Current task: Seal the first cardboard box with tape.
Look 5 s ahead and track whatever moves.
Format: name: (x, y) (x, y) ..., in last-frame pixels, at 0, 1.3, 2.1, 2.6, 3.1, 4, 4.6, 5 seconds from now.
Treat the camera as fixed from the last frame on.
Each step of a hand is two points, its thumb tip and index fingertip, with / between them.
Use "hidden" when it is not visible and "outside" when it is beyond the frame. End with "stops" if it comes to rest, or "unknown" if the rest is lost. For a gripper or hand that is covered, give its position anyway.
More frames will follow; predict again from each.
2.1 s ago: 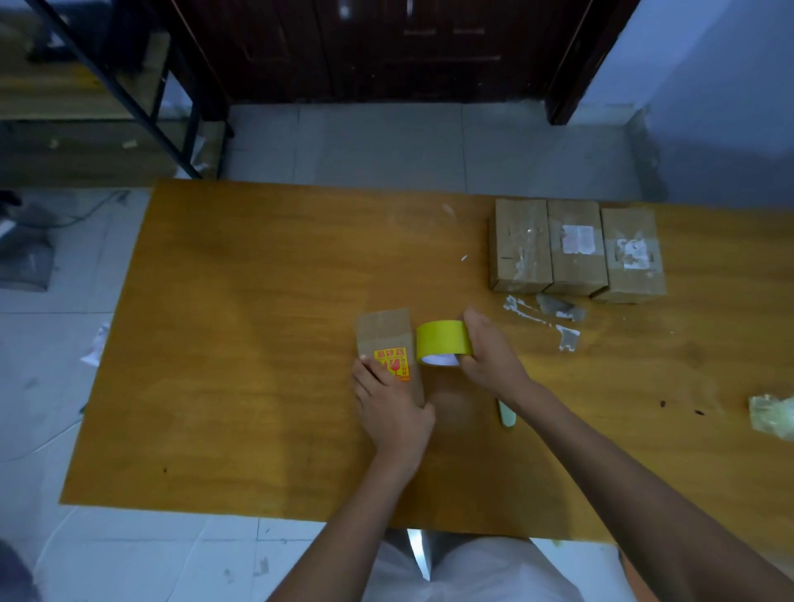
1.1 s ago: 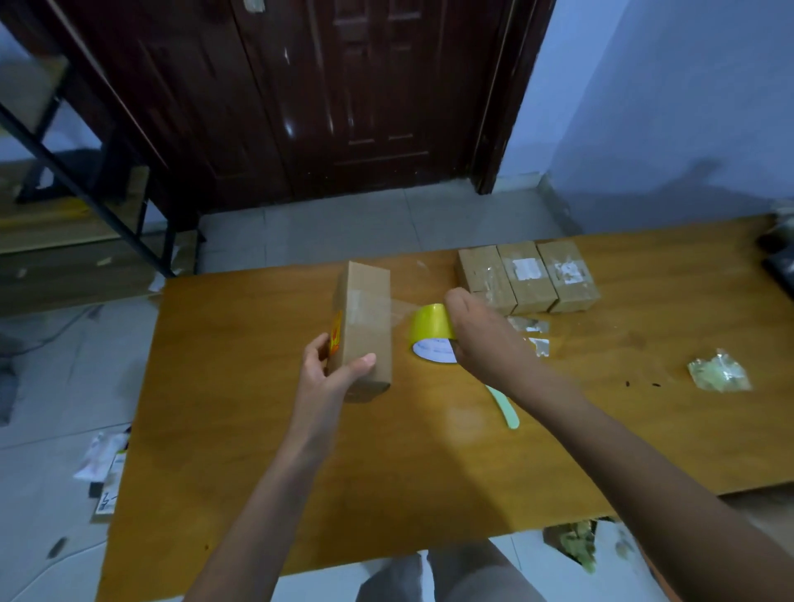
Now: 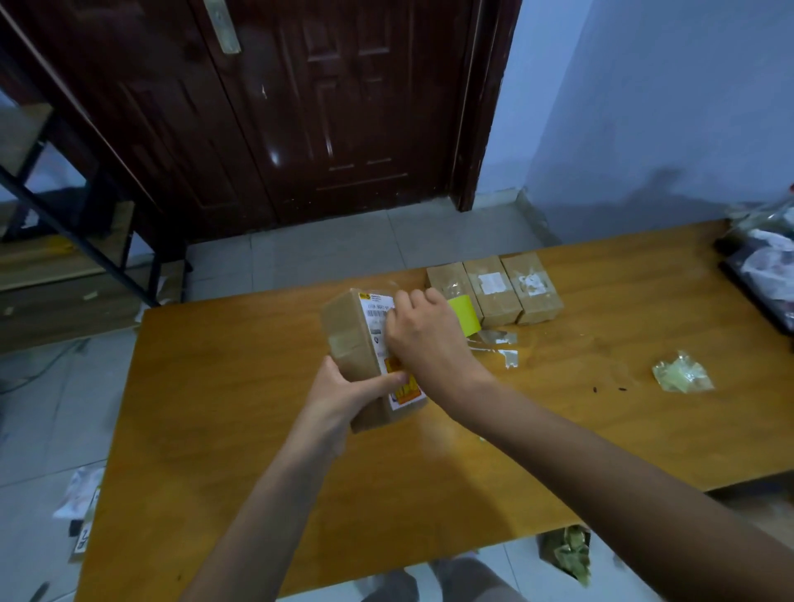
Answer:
cardboard box with red and yellow fragile stickers: (370, 356) (372, 360) (383, 347) (405, 331) (399, 356) (403, 332) (385, 319) (387, 320)
yellow tape roll: (462, 317) (475, 324) (442, 339) (468, 333) (501, 324) (432, 284) (472, 287) (480, 308)
left hand: (406, 386)/(381, 356) (387, 397)/(374, 370) (391, 389)/(405, 338) (402, 377)/(401, 353) (410, 357)/(410, 358) (409, 345)/(407, 337) (391, 336)/(386, 329) (383, 343)/(395, 330)
right hand: (420, 329)/(412, 334) (513, 317)/(489, 301) (483, 335)/(458, 316) (454, 320)/(454, 302) (451, 315)/(443, 321) (459, 292)/(459, 261) (526, 288)/(508, 271) (528, 319)/(498, 292)

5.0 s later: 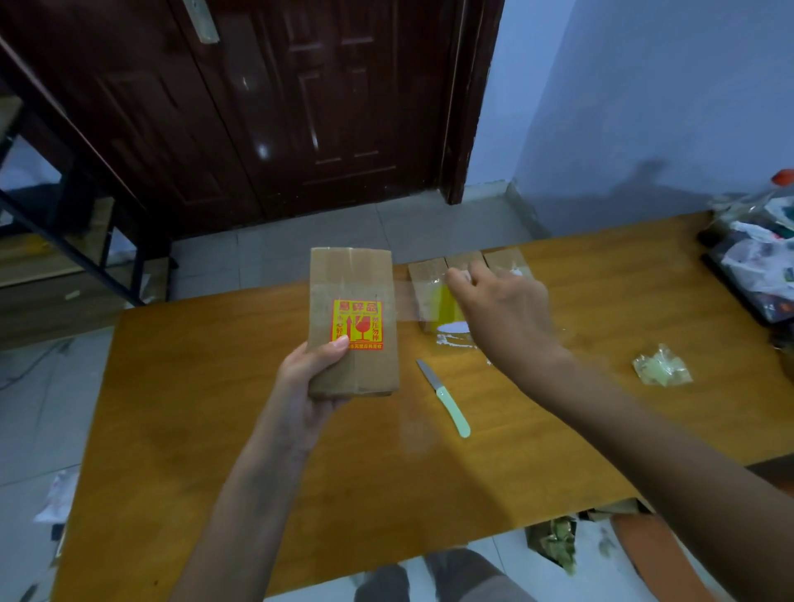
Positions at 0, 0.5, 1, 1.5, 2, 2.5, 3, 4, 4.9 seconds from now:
cardboard box with red and yellow fragile stickers: (352, 323) (364, 321) (375, 323) (361, 334) (371, 335) (389, 336) (363, 318) (369, 325) (384, 330)
yellow tape roll: (452, 308) (423, 331) (421, 340) (414, 329) (408, 317) (406, 282) (468, 281) (434, 326) (426, 313)
left hand: (346, 346)/(361, 332) (355, 350)/(373, 332) (351, 332)/(350, 338) (353, 329)/(357, 336) (381, 353)/(380, 347) (400, 344)/(404, 337) (375, 347)/(365, 327) (353, 359)/(376, 326) (421, 362)/(392, 343)
right hand: (500, 318)/(470, 291) (453, 320)/(438, 307) (443, 314)/(435, 303) (424, 324)/(417, 321) (434, 325)/(431, 303) (449, 288)/(435, 242) (517, 282)/(494, 242) (468, 329)/(450, 295) (456, 326)/(454, 297)

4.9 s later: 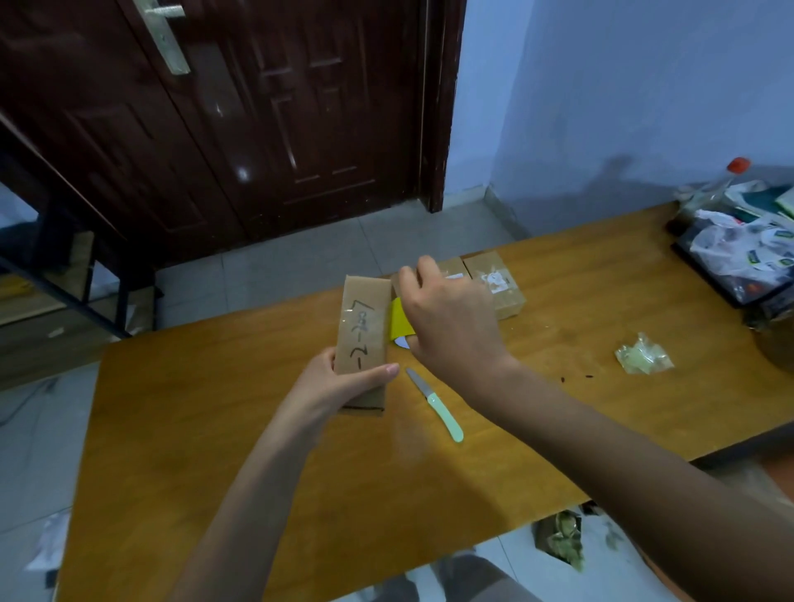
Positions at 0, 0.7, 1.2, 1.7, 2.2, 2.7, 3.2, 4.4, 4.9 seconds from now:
cardboard box with red and yellow fragile stickers: (363, 343) (374, 359) (333, 333) (325, 355) (324, 363) (296, 336) (307, 327) (326, 441) (331, 443)
yellow tape roll: (403, 323) (386, 313) (427, 302) (387, 302) (297, 315) (382, 308) (394, 306) (374, 411) (380, 411)
left hand: (399, 371)/(374, 355) (399, 365)/(377, 348) (339, 364)/(345, 341) (347, 369)/(330, 359) (342, 361)/(328, 367) (310, 352)/(303, 340) (306, 347)/(325, 331) (308, 422)/(285, 423) (325, 399)/(316, 413)
right hand: (434, 332)/(428, 305) (423, 317)/(410, 285) (484, 295)/(456, 266) (412, 312)/(414, 277) (319, 308)/(304, 285) (437, 307)/(419, 280) (454, 309)/(422, 282) (425, 427)/(408, 407) (411, 429)/(408, 400)

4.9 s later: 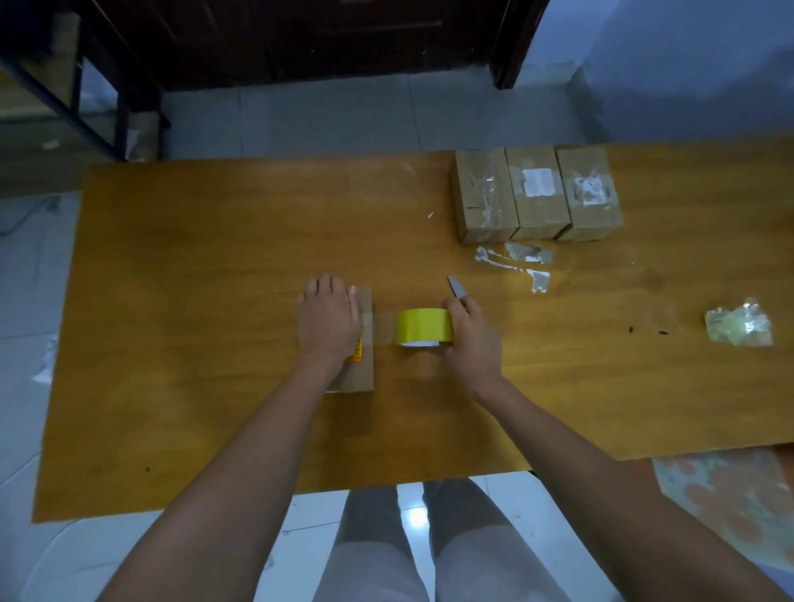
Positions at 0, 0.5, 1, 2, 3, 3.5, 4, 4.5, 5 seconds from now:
cardboard box with red and yellow fragile stickers: (347, 341) (313, 348) (314, 348) (314, 348) (293, 356) (294, 356) (294, 356) (290, 357) (283, 362)
yellow tape roll: (424, 328) (442, 325) (456, 325) (366, 342) stops
knife with pale green handle: (458, 289) (458, 289) (458, 289) (392, 345) (343, 376) (330, 377) stops
left hand: (348, 291)/(336, 304) (308, 295)/(295, 310) (309, 294)/(296, 309) (311, 298)/(298, 308) (285, 306)/(275, 315) (285, 305)/(277, 313) (284, 304)/(276, 314) (279, 303)/(274, 317) (271, 309)/(264, 320)
right hand: (441, 347)/(446, 314) (470, 339)/(461, 305) (492, 333)/(462, 292) (389, 374)/(398, 381) (339, 395)/(350, 397) (326, 398)/(336, 402) (328, 398)/(340, 407) (330, 399)/(342, 406) (323, 392)/(336, 401)

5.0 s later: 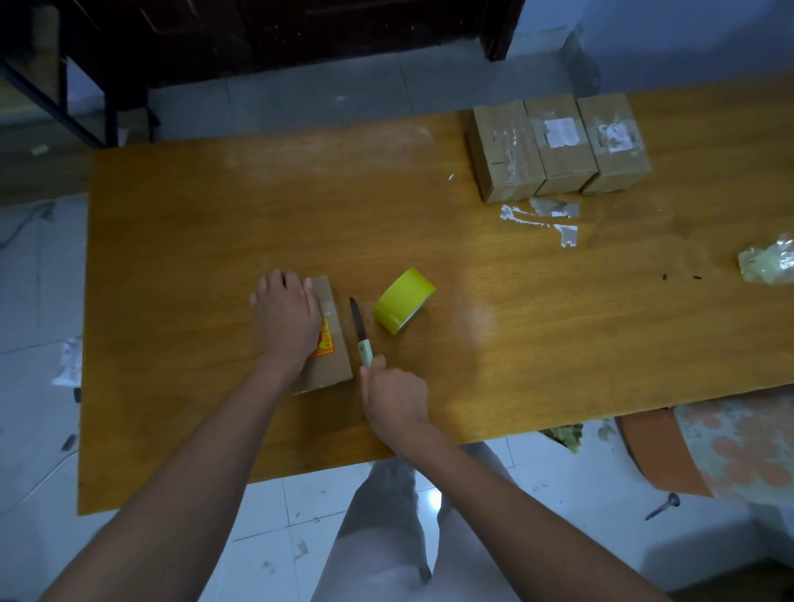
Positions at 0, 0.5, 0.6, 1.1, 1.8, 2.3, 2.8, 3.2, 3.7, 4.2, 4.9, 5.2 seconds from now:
cardboard box with red and yellow fragile stickers: (318, 335) (318, 336) (318, 336) (313, 336) (339, 287) (499, 239) (586, 234) (608, 215) (593, 209) (541, 198) (442, 191) (431, 195)
knife with pale green handle: (363, 345) (365, 353) (363, 348) (361, 348) (498, 275) (507, 286) (515, 297) (521, 307) stops
left hand: (302, 281)/(294, 295) (302, 281)/(295, 295) (303, 280)/(296, 295) (297, 279)/(293, 297) (283, 218)/(304, 239) (442, 138)/(450, 180) (541, 122)/(541, 165) (550, 110)/(548, 153) (546, 96)/(544, 144) (534, 126)/(478, 126) (400, 129)/(381, 99) (416, 140)/(373, 102)
right hand: (362, 362)/(375, 371) (362, 368)/(376, 377) (363, 367)/(377, 375) (361, 367)/(374, 376) (501, 292)/(515, 264) (507, 185)/(504, 231) (641, 166)/(589, 228) (650, 168)/(613, 205) (641, 160)/(593, 207) (544, 166)/(543, 163) (442, 130)/(439, 177) (440, 151)/(436, 177)

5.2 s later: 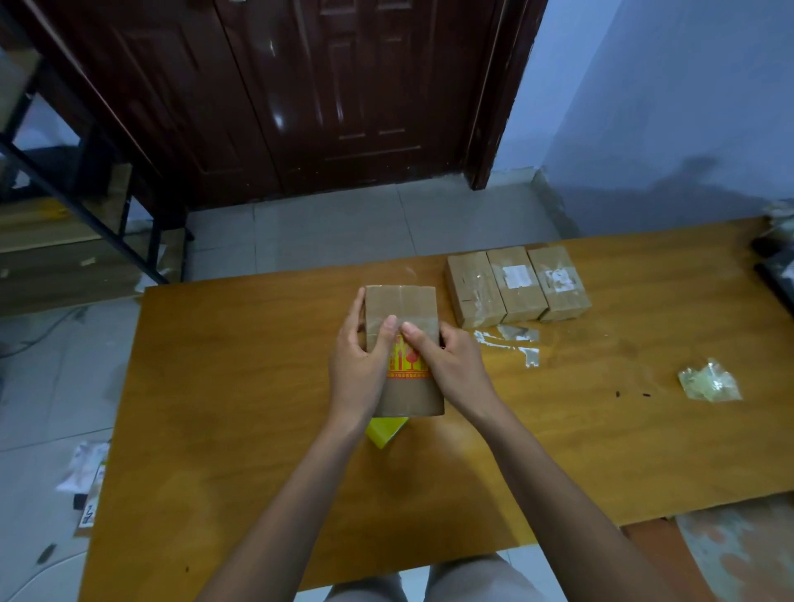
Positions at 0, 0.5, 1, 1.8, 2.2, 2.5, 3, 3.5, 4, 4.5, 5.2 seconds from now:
cardboard box with red and yellow fragile stickers: (403, 351) (410, 351) (428, 355) (453, 347) (476, 348) (487, 350) (488, 363) (345, 401) (84, 514) (75, 399) (157, 317)
left hand: (391, 317)/(363, 287) (386, 316)/(368, 291) (419, 322)/(393, 303) (428, 324)/(422, 297) (462, 326)/(454, 333) (479, 324)/(466, 337) (471, 338)/(459, 354) (302, 396)/(307, 379) outside/(33, 491) (28, 402)/(41, 397) (127, 326)/(133, 323)
right hand: (408, 325)/(408, 334) (416, 319)/(419, 342) (438, 327)/(433, 339) (450, 333)/(455, 323) (496, 320)/(473, 325) (497, 325)/(490, 326) (500, 332)/(520, 364) (374, 387)/(376, 370) (100, 501)/(135, 477) (94, 400)/(122, 385) (172, 320)/(183, 310)

